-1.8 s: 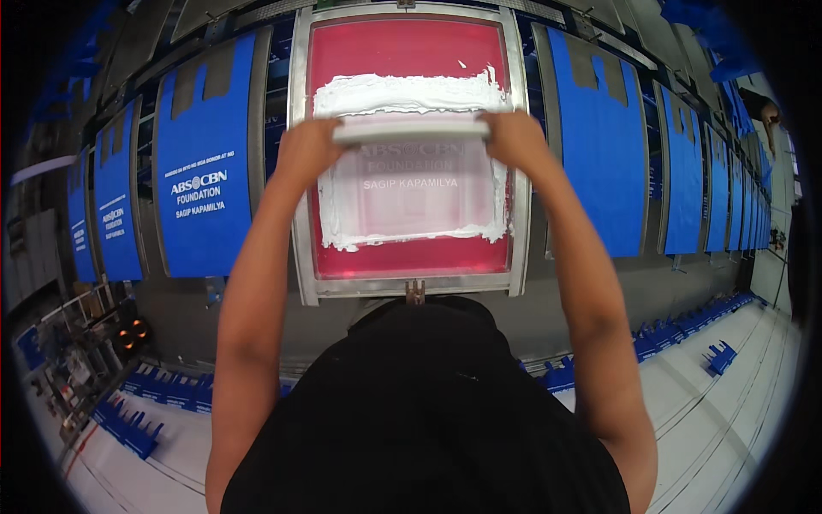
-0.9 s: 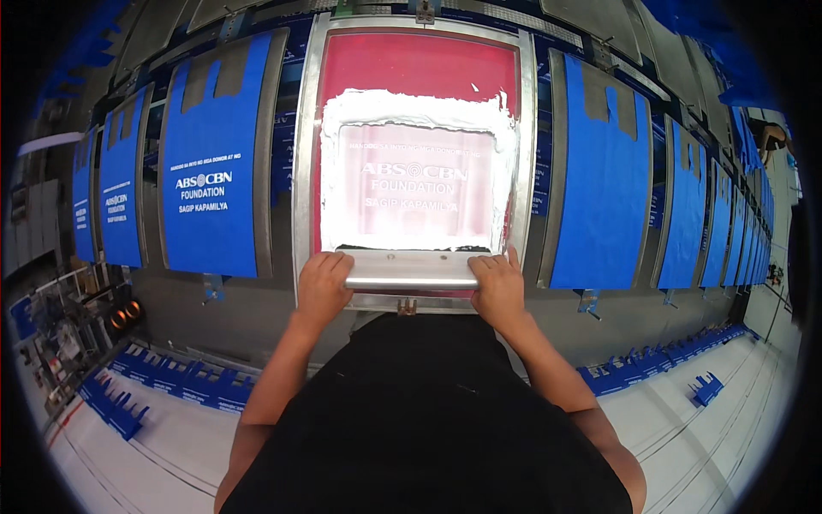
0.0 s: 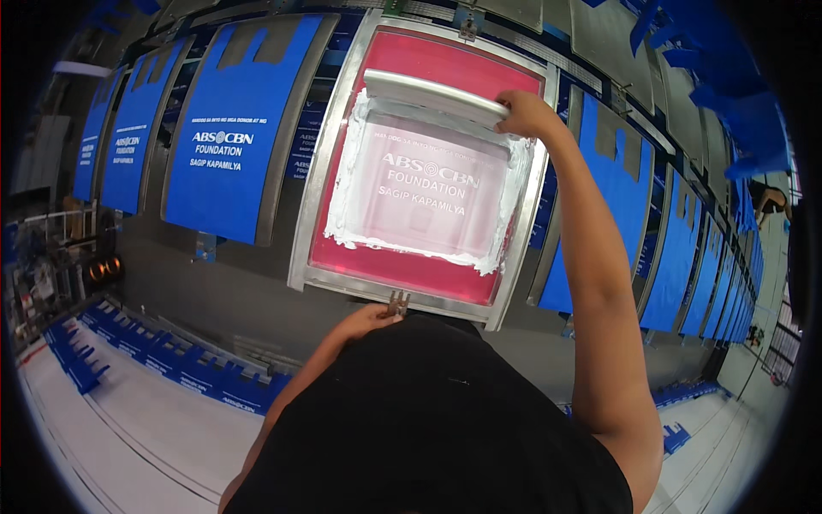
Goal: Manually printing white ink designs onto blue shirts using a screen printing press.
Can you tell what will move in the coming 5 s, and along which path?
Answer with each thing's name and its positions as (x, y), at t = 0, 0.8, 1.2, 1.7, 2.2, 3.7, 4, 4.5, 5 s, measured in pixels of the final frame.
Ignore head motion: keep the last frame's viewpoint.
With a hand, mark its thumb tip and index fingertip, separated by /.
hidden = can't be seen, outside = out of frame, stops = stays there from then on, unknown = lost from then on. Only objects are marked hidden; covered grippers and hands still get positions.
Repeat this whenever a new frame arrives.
metal squeegee: (434, 100) (418, 262) (434, 211) (448, 211) (443, 209) (457, 218) (452, 235) (483, 273) (497, 282)
red mesh printing screen with metal frame: (428, 167) (433, 168) (430, 166) (441, 166) (439, 166) (445, 174) (433, 165) stops
left hand: (400, 315)/(398, 322) (405, 306)/(388, 321) (372, 258)/(360, 255) (325, 207)/(318, 192) (320, 203)/(313, 191) (336, 207)/(324, 195) (307, 267)/(303, 258) (283, 318)/(281, 321) (265, 286)/(270, 284)
right hand: (507, 125)/(497, 104) (459, 282)/(451, 262) (498, 246)/(502, 234) (522, 233)/(525, 221) (512, 231)/(517, 219) (521, 243)/(526, 230) (523, 264)/(524, 244) (527, 285)/(523, 269) (532, 289)/(529, 276)

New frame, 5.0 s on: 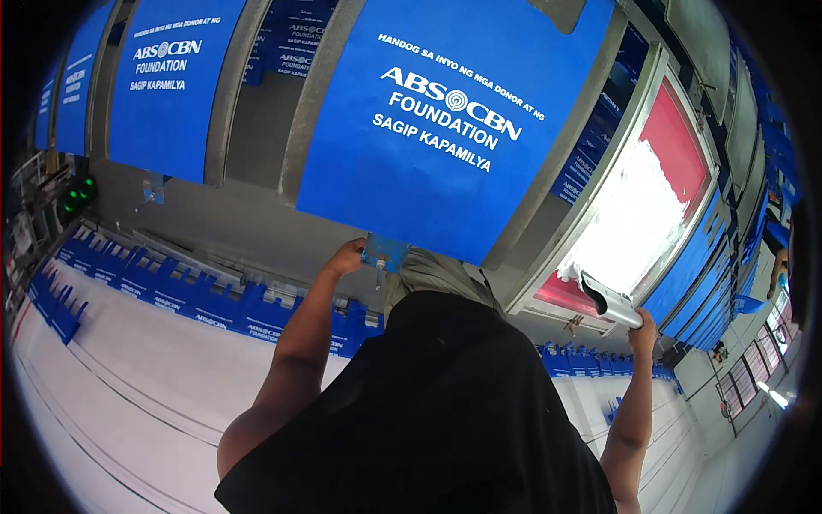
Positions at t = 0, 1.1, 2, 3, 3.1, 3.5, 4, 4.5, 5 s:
metal squeegee: (613, 303) (596, 269) (639, 273) (601, 292) (594, 302) (664, 200) (648, 212) (627, 236) (615, 267)
left hand: (376, 254)/(375, 247) (492, 311)/(482, 299) (628, 266)/(637, 257) (562, 290)/(573, 279) (559, 302)/(572, 294) (647, 190)/(648, 168) (628, 198)/(631, 184) (598, 223)/(606, 212) (581, 256)/(592, 247)
right hand: (637, 322)/(638, 310) (624, 304)/(628, 294) (646, 289)/(649, 277) (622, 310)/(621, 299) (616, 315)/(618, 305) (677, 226)/(679, 211) (661, 238)/(663, 221) (641, 260)/(646, 243) (633, 285)/(637, 273)

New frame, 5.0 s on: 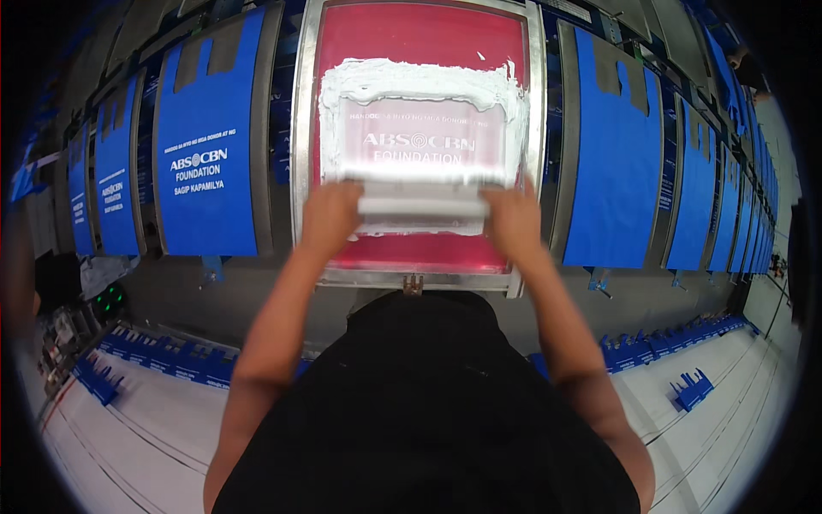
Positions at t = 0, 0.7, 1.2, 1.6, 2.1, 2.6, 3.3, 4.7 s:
metal squeegee: (421, 200) (423, 124) (413, 58) (406, 57) (421, 249) (427, 183) (598, 215) (607, 201)
red mesh printing screen with metal frame: (419, 136) (419, 136) (419, 136) (417, 137) (421, 136) (423, 136) (593, 175) (606, 168)
left hand: (350, 210)/(357, 195) (362, 134)/(357, 118) (390, 285)/(377, 287) (420, 301)/(421, 314) (421, 288)/(416, 301) (293, 222)/(289, 216) (496, 219)/(478, 202) (527, 206)/(505, 192)
right hand: (497, 213)/(483, 192) (496, 143)/(487, 127) (500, 65)/(485, 47) (467, 63)/(448, 40) (461, 261)/(449, 239) (498, 199)/(502, 181) (647, 240)/(646, 225) (650, 214)/(646, 200)

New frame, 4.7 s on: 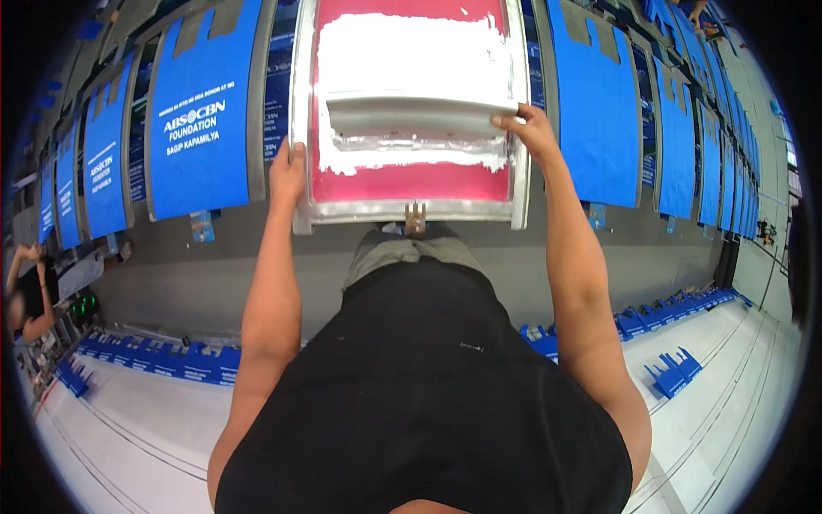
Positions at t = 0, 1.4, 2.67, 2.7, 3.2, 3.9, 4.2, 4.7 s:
metal squeegee: (421, 118) (423, 187) (423, 121) (421, 99) (423, 156) (403, 23) (401, 15) (423, 178)
left hand: (300, 144)/(289, 138) (359, 200)/(364, 183) (355, 127)/(357, 112) (355, 108)/(356, 95) (354, 171)/(361, 151) (397, 236)/(384, 246) (420, 240)/(420, 252) (424, 229)/(420, 247)
right hand: (495, 122)/(496, 109) (489, 189)/(483, 176) (493, 130)/(480, 117) (491, 112)/(480, 99) (496, 167)/(482, 148) (481, 33)/(468, 18) (453, 21)/(437, 5) (465, 189)/(451, 171)

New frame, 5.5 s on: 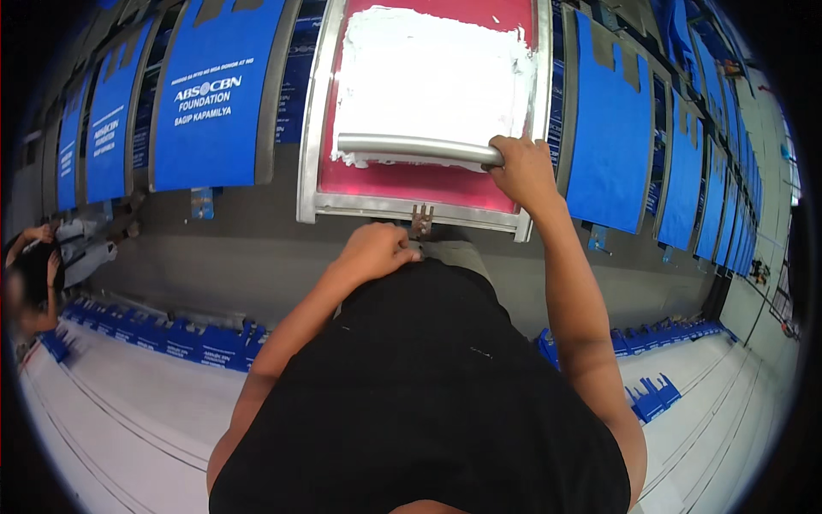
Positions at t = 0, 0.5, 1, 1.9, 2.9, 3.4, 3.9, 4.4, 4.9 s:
metal squeegee: (421, 150) (447, 84) (434, 162) (431, 123) (441, 43) (431, 15) (426, 58) (431, 156) (429, 121)
left hand: (413, 253)/(403, 240) (378, 75)/(373, 67) (352, 172)/(359, 152) (358, 128)/(362, 107) (384, 43)/(381, 30) (419, 242)/(405, 252) (431, 235)/(425, 258) (418, 226)/(411, 247) (288, 146)/(278, 135)
right hand: (499, 166)/(499, 155) (524, 113)/(516, 99) (513, 180)/(502, 163) (513, 142)/(494, 125) (512, 65)/(499, 53) (510, 33)/(496, 18) (489, 82)/(471, 58) (504, 178)/(507, 152) (502, 135)/(503, 129)

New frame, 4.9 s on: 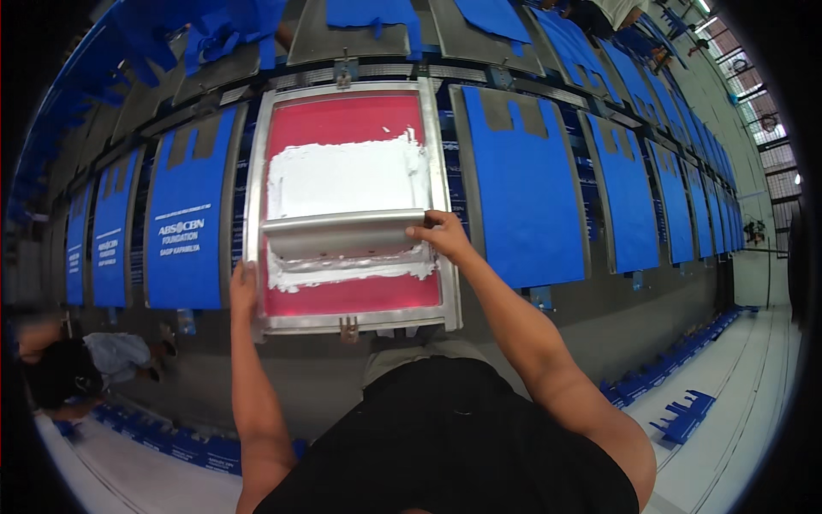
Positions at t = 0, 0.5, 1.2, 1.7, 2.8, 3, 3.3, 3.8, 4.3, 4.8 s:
metal squeegee: (347, 235) (523, 236) (540, 225) (539, 235) (555, 272) (547, 274) (536, 227) (548, 274) (548, 273) (546, 253)
red mesh printing screen with metal frame: (348, 203) (513, 203) (537, 200) stops
left hand: (248, 264)/(243, 256) (417, 254)/(400, 245) (457, 240)/(436, 235) (453, 248)/(434, 242) (515, 284)/(518, 269) (503, 291)/(509, 273) (495, 238)/(497, 222) (506, 285)/(516, 269) (505, 279)/(512, 263) (501, 264)/(504, 247)
right hand: (410, 234)/(415, 228) (582, 243)/(579, 233) (589, 230)/(585, 223) (587, 236)/(582, 227) (595, 273)/(588, 261) (590, 279)/(582, 269) (577, 235)/(568, 220) (586, 272)/(577, 260) (591, 277)/(579, 268) (591, 257)/(577, 245)

